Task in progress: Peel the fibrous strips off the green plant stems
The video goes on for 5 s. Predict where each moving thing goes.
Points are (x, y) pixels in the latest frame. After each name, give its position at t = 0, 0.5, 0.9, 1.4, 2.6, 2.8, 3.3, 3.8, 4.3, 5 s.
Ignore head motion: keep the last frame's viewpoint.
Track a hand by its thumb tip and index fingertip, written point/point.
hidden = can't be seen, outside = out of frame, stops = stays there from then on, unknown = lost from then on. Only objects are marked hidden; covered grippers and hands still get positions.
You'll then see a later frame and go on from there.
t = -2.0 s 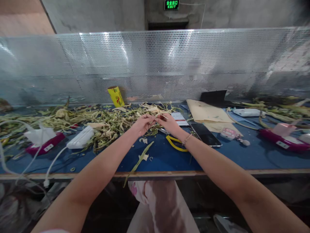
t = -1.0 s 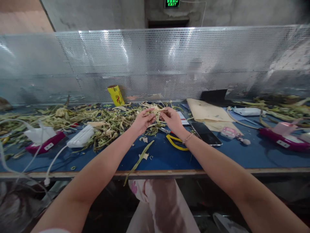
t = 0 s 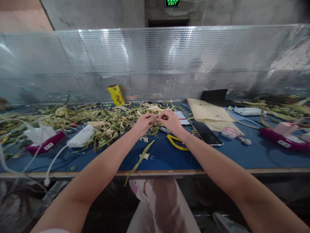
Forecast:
pale green plant stem: (157, 118) (159, 116) (158, 116) (156, 115) (160, 111) (160, 112) (160, 112) (157, 112) (157, 115) (156, 116)
right hand: (156, 119)/(158, 120) (158, 117)/(160, 117) (159, 118)/(158, 117) (159, 116)/(156, 116) (161, 115)/(158, 117) (161, 116)/(159, 117) (160, 114)/(160, 115) (159, 115)/(158, 117) (161, 116)/(157, 117) (157, 120)/(155, 123)

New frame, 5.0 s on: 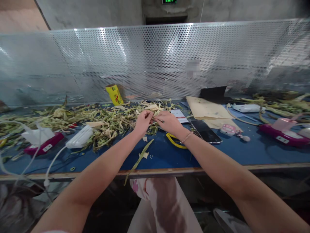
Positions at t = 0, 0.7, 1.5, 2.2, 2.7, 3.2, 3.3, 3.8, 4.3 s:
left hand: (155, 112)/(152, 116) (151, 110)/(149, 113) (146, 111)/(145, 113) (149, 111)/(149, 113) (152, 111)/(151, 114) (149, 111)/(149, 113) (149, 111)/(149, 113) (148, 111)/(148, 114) (145, 111)/(145, 113)

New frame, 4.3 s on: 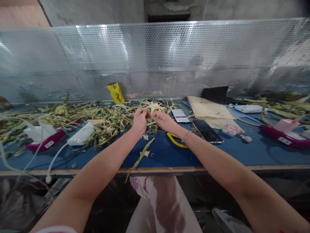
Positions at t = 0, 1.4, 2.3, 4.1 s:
pale green plant stem: (152, 111) (157, 115) (156, 112) (154, 114)
left hand: (147, 109)/(147, 111) (156, 118)/(160, 117) (157, 112)/(157, 114) (154, 108)/(153, 114)
right hand: (153, 118)/(155, 121) (160, 118)/(156, 117) (159, 116)/(159, 115) (157, 116)/(153, 117)

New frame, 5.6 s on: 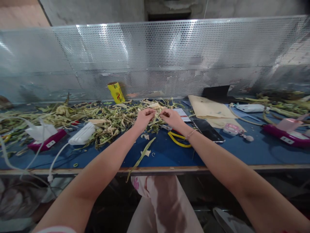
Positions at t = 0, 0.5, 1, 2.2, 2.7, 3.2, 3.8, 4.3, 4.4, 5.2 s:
left hand: (157, 113)/(156, 113) (160, 117)/(159, 117) (161, 118)/(159, 120) (157, 117)/(157, 118) (157, 116)/(157, 117) (158, 116)/(157, 117) (160, 116)/(158, 116) (156, 117)/(157, 116) (157, 118)/(157, 116) (162, 118)/(160, 116)

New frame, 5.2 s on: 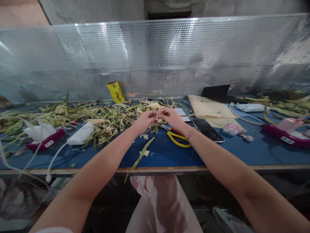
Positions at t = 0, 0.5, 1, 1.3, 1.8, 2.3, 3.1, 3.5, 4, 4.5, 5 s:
left hand: (161, 117)/(159, 116) (157, 119)/(158, 117) (158, 117)/(157, 115) (158, 119)/(157, 116) (151, 122)/(155, 122) (151, 121)/(155, 122) (158, 118)/(156, 117) (158, 119)/(157, 120) (162, 124)/(158, 129) (160, 118)/(158, 123) (161, 115)/(162, 116)
right hand: (157, 115)/(158, 116) (156, 120)/(160, 118) (160, 112)/(161, 115) (161, 111)/(160, 116) (157, 122)/(157, 122) (158, 125)/(159, 126) (163, 120)/(161, 120) (159, 111)/(160, 115) (161, 110)/(163, 112) (164, 109)/(167, 111) (160, 111)/(164, 114)

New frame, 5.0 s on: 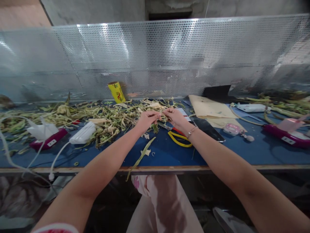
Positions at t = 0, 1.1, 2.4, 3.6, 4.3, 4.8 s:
left hand: (162, 115)/(163, 116) (164, 120)/(156, 124) (157, 112)/(150, 112) (160, 120)/(157, 116) (159, 121)/(160, 114) (158, 125)/(161, 117)
right hand: (161, 111)/(165, 114) (162, 111)/(167, 111) (159, 114)/(161, 113) (170, 104)/(171, 98) (163, 111)/(161, 110) (164, 110)/(166, 111)

